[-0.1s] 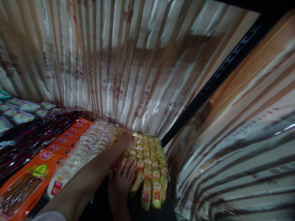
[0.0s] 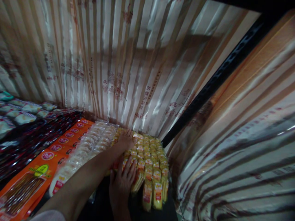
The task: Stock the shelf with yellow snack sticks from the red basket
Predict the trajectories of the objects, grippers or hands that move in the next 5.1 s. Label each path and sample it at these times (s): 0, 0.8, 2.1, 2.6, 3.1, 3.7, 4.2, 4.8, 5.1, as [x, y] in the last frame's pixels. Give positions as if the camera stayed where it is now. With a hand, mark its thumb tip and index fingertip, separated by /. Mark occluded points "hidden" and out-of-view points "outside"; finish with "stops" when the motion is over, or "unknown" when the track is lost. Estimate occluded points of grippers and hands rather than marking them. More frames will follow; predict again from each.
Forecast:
left hand: [134, 138]/[133, 132] [145, 143]/[143, 138] unknown
right hand: [113, 169]/[122, 158] [114, 170]/[122, 160] [114, 168]/[124, 156] [124, 171]/[126, 158] outside/[140, 211] [148, 216]/[147, 203] [147, 214]/[146, 201] [147, 213]/[145, 203] [148, 214]/[145, 204]

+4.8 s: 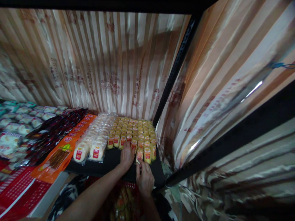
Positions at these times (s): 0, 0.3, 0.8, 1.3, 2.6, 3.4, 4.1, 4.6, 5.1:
left hand: [133, 148]/[131, 142] [133, 148]/[131, 145] [136, 158]/[135, 158] [136, 158]/[137, 155] [139, 158]/[142, 158] [148, 154]/[149, 150] [153, 150]/[155, 147] [151, 146]/[153, 144] [150, 143]/[153, 142]
right hand: [138, 165]/[138, 161] [138, 165]/[138, 161] [142, 165]/[141, 160] [144, 165]/[142, 160] [147, 165]/[146, 158] [152, 165]/[152, 156] [153, 164]/[154, 155] [151, 162]/[152, 151] [152, 160]/[151, 150]

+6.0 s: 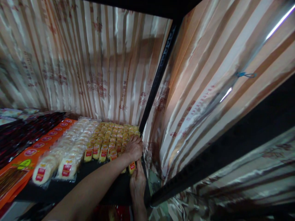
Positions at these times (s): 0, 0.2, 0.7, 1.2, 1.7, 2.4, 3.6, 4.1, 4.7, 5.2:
yellow snack stick pack with red label: [132, 166] [132, 166] [132, 166] [132, 164] [132, 162] stops
left hand: [142, 146]/[143, 145] [144, 144]/[143, 140] [144, 145]/[144, 142] [140, 160]/[138, 159] [128, 164]/[134, 161] [129, 176]/[133, 169] [119, 187]/[124, 174] [119, 183]/[124, 170] [120, 181]/[124, 163] [119, 182]/[125, 168]
right hand: [137, 170]/[136, 159] [137, 170]/[136, 159] [137, 169]/[137, 159] [138, 170]/[137, 159] [136, 168]/[138, 160] [134, 171]/[136, 162] [134, 168]/[132, 167] stops

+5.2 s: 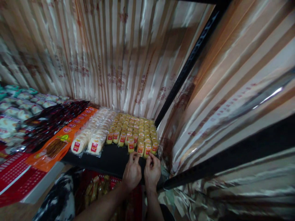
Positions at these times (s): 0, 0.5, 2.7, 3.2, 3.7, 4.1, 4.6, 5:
yellow snack stick pack with red label: hidden hidden hidden hidden [106, 220] [99, 211] [101, 196] [114, 176]
left hand: [136, 165]/[141, 155] [131, 152]/[131, 144] [110, 220]/[117, 209] [109, 214]/[113, 207] outside/[109, 213] [97, 213]/[102, 203] [102, 191]/[103, 185] [111, 172]/[113, 166]

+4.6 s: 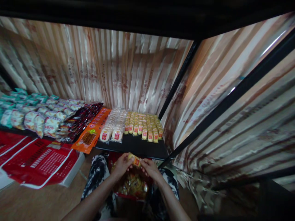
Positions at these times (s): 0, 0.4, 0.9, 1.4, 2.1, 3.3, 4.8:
yellow snack stick pack with red label: [134, 160] [137, 152] [137, 134] [141, 133] stops
left hand: [134, 158]/[132, 157] [135, 150]/[135, 147] [136, 134]/[135, 129] [140, 131]/[140, 126] [138, 134]/[140, 130] [136, 164]/[141, 164] unknown
right hand: [139, 158]/[141, 166] [142, 155]/[142, 157] [146, 141]/[143, 136] [148, 143]/[144, 135] [148, 144]/[144, 136] [146, 145]/[142, 138] unknown

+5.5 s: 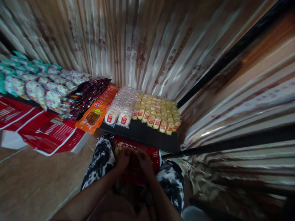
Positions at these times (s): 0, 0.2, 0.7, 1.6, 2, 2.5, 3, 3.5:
yellow snack stick pack with red label: [133, 152] [135, 157] [140, 153] [144, 139] [145, 127] [146, 121] stops
right hand: [139, 154]/[138, 153] [142, 159]/[141, 158] [148, 155]/[151, 146] [148, 141]/[147, 134] [152, 132]/[149, 125] stops

